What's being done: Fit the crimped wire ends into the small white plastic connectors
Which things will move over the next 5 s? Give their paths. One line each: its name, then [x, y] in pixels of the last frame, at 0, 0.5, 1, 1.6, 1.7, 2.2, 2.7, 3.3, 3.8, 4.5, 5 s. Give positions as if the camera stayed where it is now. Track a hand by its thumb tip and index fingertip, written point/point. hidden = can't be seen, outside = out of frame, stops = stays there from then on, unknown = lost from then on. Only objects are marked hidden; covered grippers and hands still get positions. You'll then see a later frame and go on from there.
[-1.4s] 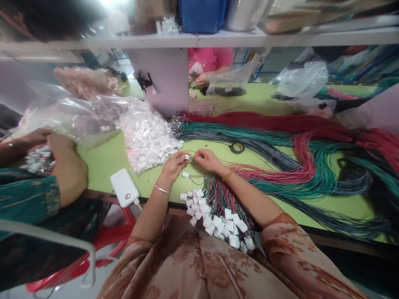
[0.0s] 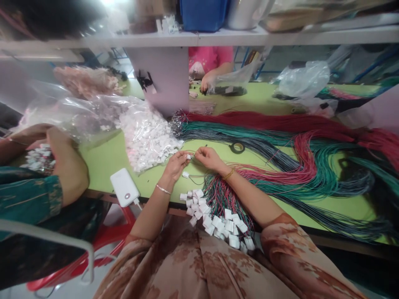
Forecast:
left hand: [189, 156]/[188, 155] [191, 156]/[190, 156] [190, 160]/[188, 162] [188, 157]/[187, 157] [188, 157]/[187, 157] [190, 157]/[188, 157] [192, 158]/[189, 159] [201, 180]/[206, 178] [177, 156]/[179, 153] [187, 154]/[188, 151] [190, 156]/[188, 154]
right hand: [196, 155]/[197, 159] [193, 157]/[196, 161] [195, 157]/[195, 159] [195, 156]/[196, 158] [196, 158]/[197, 160] [196, 157]/[198, 162] [195, 159]/[195, 162] [190, 164]/[191, 164] [192, 157]/[192, 158] [194, 156]/[195, 161] [193, 158]/[195, 163]

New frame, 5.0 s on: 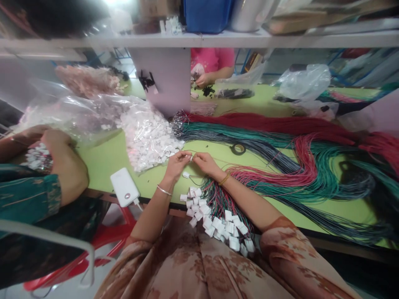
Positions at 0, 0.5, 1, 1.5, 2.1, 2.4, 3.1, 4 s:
right hand: [194, 159]/[196, 164] [193, 159]/[195, 162] [194, 156]/[195, 158] [195, 157]/[198, 161] [193, 158]/[195, 162] [188, 150]/[188, 150] [197, 156]/[199, 160] [195, 159]/[196, 162]

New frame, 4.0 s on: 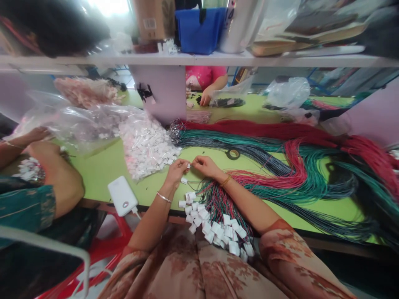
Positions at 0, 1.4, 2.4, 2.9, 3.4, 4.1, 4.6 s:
bundle of red, green and grey wires with white connectors: [238, 180] [240, 188] [286, 179] [249, 181] [266, 182] [252, 179] [254, 179]
black tape roll: [233, 154] [233, 154] [233, 153] [234, 153] [231, 175] [227, 183] [228, 186]
left hand: [190, 163]/[188, 165] [226, 192]/[221, 180] [266, 189]/[256, 176] [232, 190]/[220, 179] [227, 184]/[223, 181] [221, 182]/[224, 183] [230, 178]/[222, 181]
right hand: [193, 165]/[194, 167] [233, 190]/[236, 179] [274, 170]/[273, 164] [237, 157]/[235, 154] [239, 170]/[237, 178] [231, 187]/[231, 191] [228, 188]/[228, 193]

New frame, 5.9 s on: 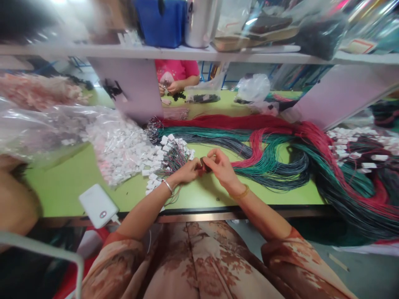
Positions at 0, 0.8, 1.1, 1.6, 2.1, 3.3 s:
bundle of red, green and grey wires with white connectors: [236, 165] [237, 169] [226, 166] [224, 169] [219, 169] [353, 209]
black tape roll: [204, 164] [203, 162] [212, 178] [206, 191] hidden [218, 148]
left hand: [204, 172]/[202, 169] [203, 175]/[204, 172] [204, 171]/[203, 167] [211, 171]/[204, 175] [203, 177]/[199, 171] [338, 247]/[327, 210]
right hand: [204, 161]/[209, 159] [198, 161]/[201, 157] [213, 172]/[216, 172] [204, 179]/[207, 188] [213, 148]/[215, 141] unknown

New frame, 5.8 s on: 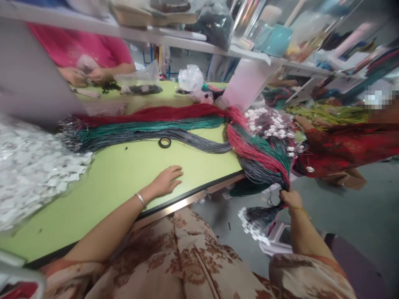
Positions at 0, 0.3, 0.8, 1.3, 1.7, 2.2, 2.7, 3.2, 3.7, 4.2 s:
bundle of red, green and grey wires with white connectors: [277, 176] [272, 177] [268, 181] [269, 169] [252, 171] [255, 174] [258, 171] stops
right hand: [281, 192]/[283, 198] [270, 190]/[271, 192] [263, 196]/[267, 197] [218, 150]/[216, 143] [226, 129]/[225, 128] [238, 139]/[237, 138] [249, 129]/[244, 127] [239, 128]/[236, 127] [240, 132]/[237, 134] [238, 141]/[237, 143]

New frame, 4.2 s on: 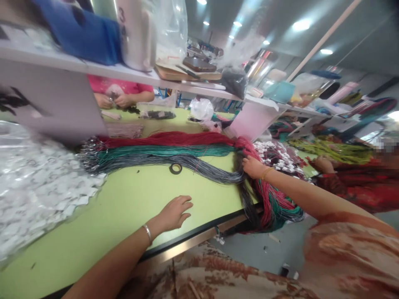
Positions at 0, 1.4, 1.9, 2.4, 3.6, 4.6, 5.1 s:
bundle of red, green and grey wires with white connectors: [269, 206] [261, 191] stops
small bunch of grey wires: hidden [144, 157] [135, 155] [172, 135] [195, 202] [201, 197] [201, 197]
left hand: [189, 214]/[193, 208] [158, 172]/[155, 158] [154, 164]/[149, 155] [140, 159]/[136, 151] [161, 221]/[162, 207] [169, 220]/[178, 207] [168, 222]/[177, 207]
right hand: [248, 172]/[247, 174] [136, 157]/[142, 160] [121, 157]/[136, 159] [158, 121]/[168, 132] [217, 197]/[223, 193] unknown

